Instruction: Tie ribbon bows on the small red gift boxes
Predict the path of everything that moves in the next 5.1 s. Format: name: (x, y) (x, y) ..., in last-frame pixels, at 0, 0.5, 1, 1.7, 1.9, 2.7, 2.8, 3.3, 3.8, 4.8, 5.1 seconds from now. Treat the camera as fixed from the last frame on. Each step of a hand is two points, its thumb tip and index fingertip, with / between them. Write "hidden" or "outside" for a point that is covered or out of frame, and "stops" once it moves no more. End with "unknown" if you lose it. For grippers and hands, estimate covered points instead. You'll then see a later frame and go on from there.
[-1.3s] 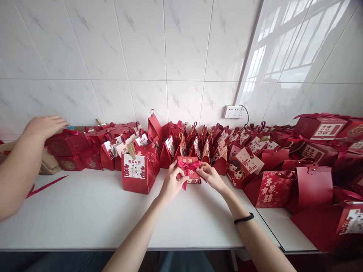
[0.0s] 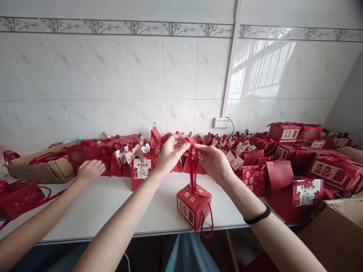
small red gift box with ribbon: (194, 206) (194, 207) (195, 211) (196, 211) (195, 210) (195, 204) (193, 200) (192, 199) (192, 199) (175, 202) (175, 202)
left hand: (190, 143)/(186, 139) (176, 143)/(171, 135) (194, 193)/(192, 194) (189, 192)/(191, 194) (188, 191)/(189, 193) (188, 187)/(191, 187) (183, 180)/(185, 182) (185, 168)/(183, 169) (186, 153)/(185, 148) (186, 140)/(181, 145) (185, 145)/(181, 149)
right hand: (202, 146)/(196, 146) (217, 154)/(214, 156) (195, 189)/(191, 192) (201, 192)/(197, 193) (200, 194)/(197, 194) (204, 176)/(207, 182) (209, 170)/(210, 177) (208, 157)/(209, 162) (203, 150)/(204, 154) (192, 151)/(192, 154) (180, 150)/(183, 154)

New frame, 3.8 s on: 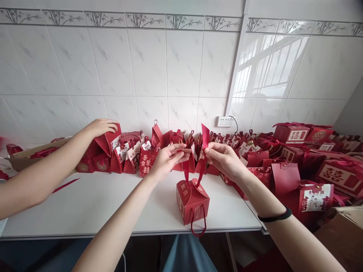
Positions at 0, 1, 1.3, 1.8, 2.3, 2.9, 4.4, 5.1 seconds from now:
small red gift box with ribbon: (192, 201) (174, 203) (174, 204) (172, 204) (171, 207) stops
left hand: (187, 152)/(186, 147) (188, 139)/(183, 144) (186, 144)/(182, 147) (180, 146)/(177, 156) (183, 152)/(180, 160) (183, 155)/(183, 162) (174, 149)/(180, 153) (175, 153)/(179, 160)
right hand: (205, 150)/(206, 154) (193, 151)/(194, 153) (180, 149)/(184, 153) (173, 149)/(178, 148) (177, 143)/(178, 148) (177, 152)/(180, 146) (177, 163)/(181, 157) (178, 161)/(173, 157)

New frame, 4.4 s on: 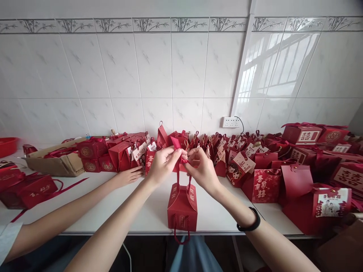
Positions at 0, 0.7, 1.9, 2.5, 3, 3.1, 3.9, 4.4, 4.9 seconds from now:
left hand: (182, 149)/(188, 153) (183, 154)/(186, 161) (157, 165)/(162, 167) (151, 197)/(150, 195) (174, 198)/(167, 207) (173, 196)/(165, 205) (171, 201)/(166, 207) (175, 196)/(171, 196) (172, 195)/(174, 198)
right hand: (185, 163)/(188, 157) (186, 161)/(181, 158) (214, 159)/(218, 158) (238, 194)/(240, 195) (194, 191)/(200, 204) (196, 194)/(205, 203) (199, 193)/(203, 204) (180, 190)/(180, 195) (184, 189)/(186, 185)

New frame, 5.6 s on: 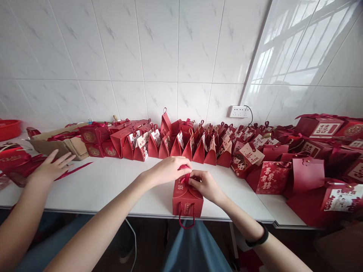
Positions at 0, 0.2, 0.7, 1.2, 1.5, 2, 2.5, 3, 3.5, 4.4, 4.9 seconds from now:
left hand: (189, 170)/(190, 174) (187, 167)/(186, 170) (185, 177)/(185, 178) (185, 182)/(186, 185) (188, 179)/(189, 187) (187, 177)/(189, 186) (183, 175)/(183, 187) (177, 184)/(175, 187) (180, 190)/(179, 191) (178, 190)/(173, 194) (176, 188)/(178, 189)
right hand: (187, 179)/(186, 183) (186, 178)/(185, 183) (187, 178)/(187, 182) (190, 178)/(191, 180) (189, 177)/(189, 179) (191, 184)/(191, 182) (196, 181)/(194, 185) (210, 189)/(200, 190) (199, 181)/(210, 199) (202, 190)/(206, 194) (206, 186)/(210, 192)

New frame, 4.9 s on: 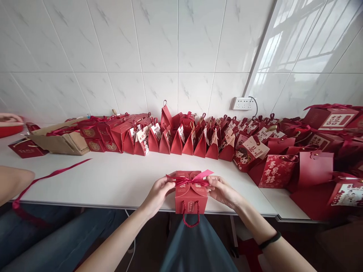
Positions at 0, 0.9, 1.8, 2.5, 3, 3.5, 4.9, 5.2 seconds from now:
small red gift box with ribbon: (191, 193) (190, 176) (197, 157) stops
left hand: (177, 182)/(179, 183) (183, 164)/(182, 162) (194, 159)/(189, 146) (199, 156)/(189, 148) (200, 155)/(189, 148) (199, 156)/(189, 148) (190, 147)/(186, 151) (187, 148)/(186, 150)
right hand: (208, 181)/(211, 187) (205, 180)/(204, 163) (211, 156)/(206, 153) (208, 158)/(210, 167) (204, 170)/(206, 179) (203, 175)/(202, 184) (198, 158)/(204, 161) (200, 156)/(206, 160)

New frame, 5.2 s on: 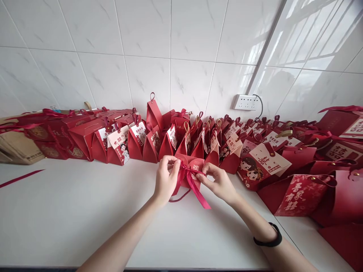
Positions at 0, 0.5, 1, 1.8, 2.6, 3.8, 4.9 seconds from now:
left hand: (179, 161)/(177, 163) (179, 167)/(182, 162) (178, 165)/(175, 168) (182, 167)/(174, 178) (179, 168)/(177, 176) (189, 169)/(183, 154) (191, 170)/(182, 157)
right hand: (197, 173)/(205, 179) (200, 173)/(208, 178) (200, 173)/(208, 178) (200, 176)/(211, 181) (204, 173)/(213, 179) (199, 179)/(206, 174) (201, 199)/(208, 211)

